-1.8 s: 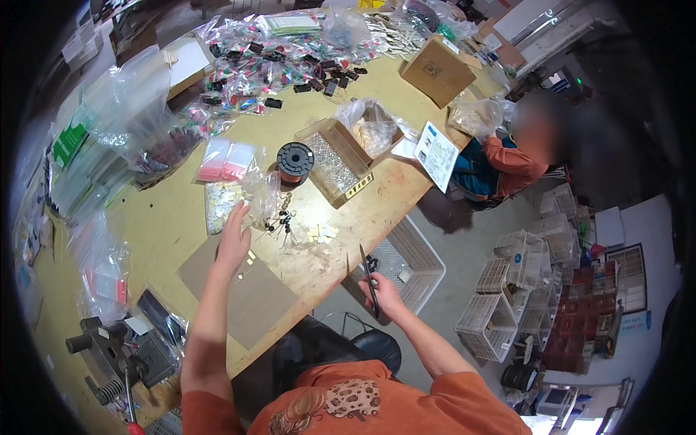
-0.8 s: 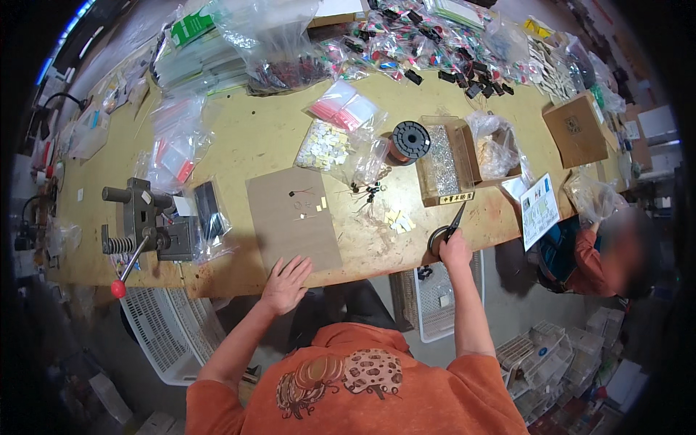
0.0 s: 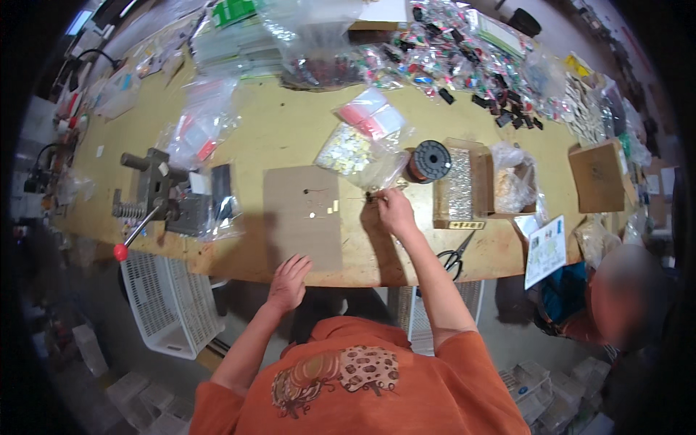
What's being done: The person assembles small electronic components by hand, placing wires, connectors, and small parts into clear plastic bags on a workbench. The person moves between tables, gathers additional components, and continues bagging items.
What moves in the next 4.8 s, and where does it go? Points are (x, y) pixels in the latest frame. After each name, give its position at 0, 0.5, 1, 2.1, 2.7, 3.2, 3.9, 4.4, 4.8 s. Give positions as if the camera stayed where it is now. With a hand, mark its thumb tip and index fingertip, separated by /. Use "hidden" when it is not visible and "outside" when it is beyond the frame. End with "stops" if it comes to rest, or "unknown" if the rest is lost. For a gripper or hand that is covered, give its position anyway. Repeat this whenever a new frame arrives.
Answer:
spool of copper wire: (428, 162) (420, 163) (426, 174) (297, 358) (304, 427) outside outside outside (537, 423)
left hand: (302, 285)/(312, 264) (304, 284)/(313, 264) (313, 280)/(318, 260) (288, 321)/(298, 324) (310, 411)/(311, 414) outside outside (501, 434)/(496, 432) (547, 404)/(541, 405)
right hand: (385, 199)/(383, 188) (416, 167)/(423, 134) (431, 178)/(438, 142) (310, 363)/(324, 328) (312, 428)/(323, 409) outside outside outside (525, 426)/(537, 417)

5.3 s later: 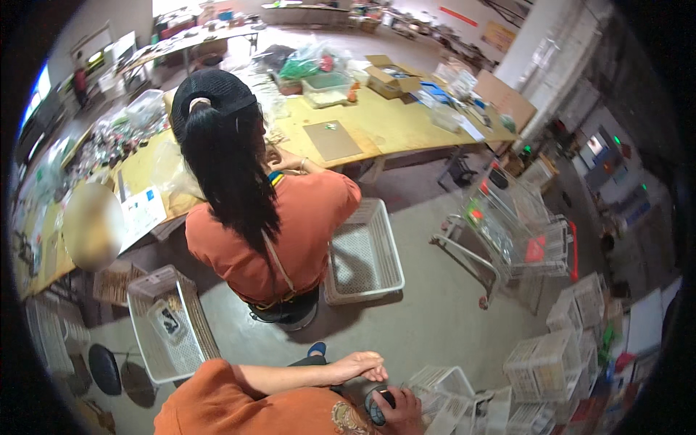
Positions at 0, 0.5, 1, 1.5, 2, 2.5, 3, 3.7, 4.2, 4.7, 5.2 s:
spool of copper wire: (378, 406) (428, 330) (477, 289) (491, 250) (463, 180) (430, 147) (412, 136) (421, 124) stops
left hand: (379, 359)/(378, 372) (412, 285)/(417, 293) (463, 248)/(465, 255) (473, 216)/(475, 223) (439, 153)/(444, 159) (414, 126)/(418, 130) (383, 134)/(389, 135) (362, 144)/(362, 148) (380, 122)/(368, 114) (395, 122)/(384, 119) (404, 120)/(392, 117)
right hand: (370, 411)/(371, 397) (423, 345)/(419, 324) (475, 297)/(469, 280) (488, 262)/(483, 243) (462, 188)/(454, 175) (437, 155)/(426, 144) (418, 142)/(408, 137) (448, 118)/(446, 115) (452, 108)/(450, 105) (419, 85)/(419, 84) (413, 88)/(415, 89)

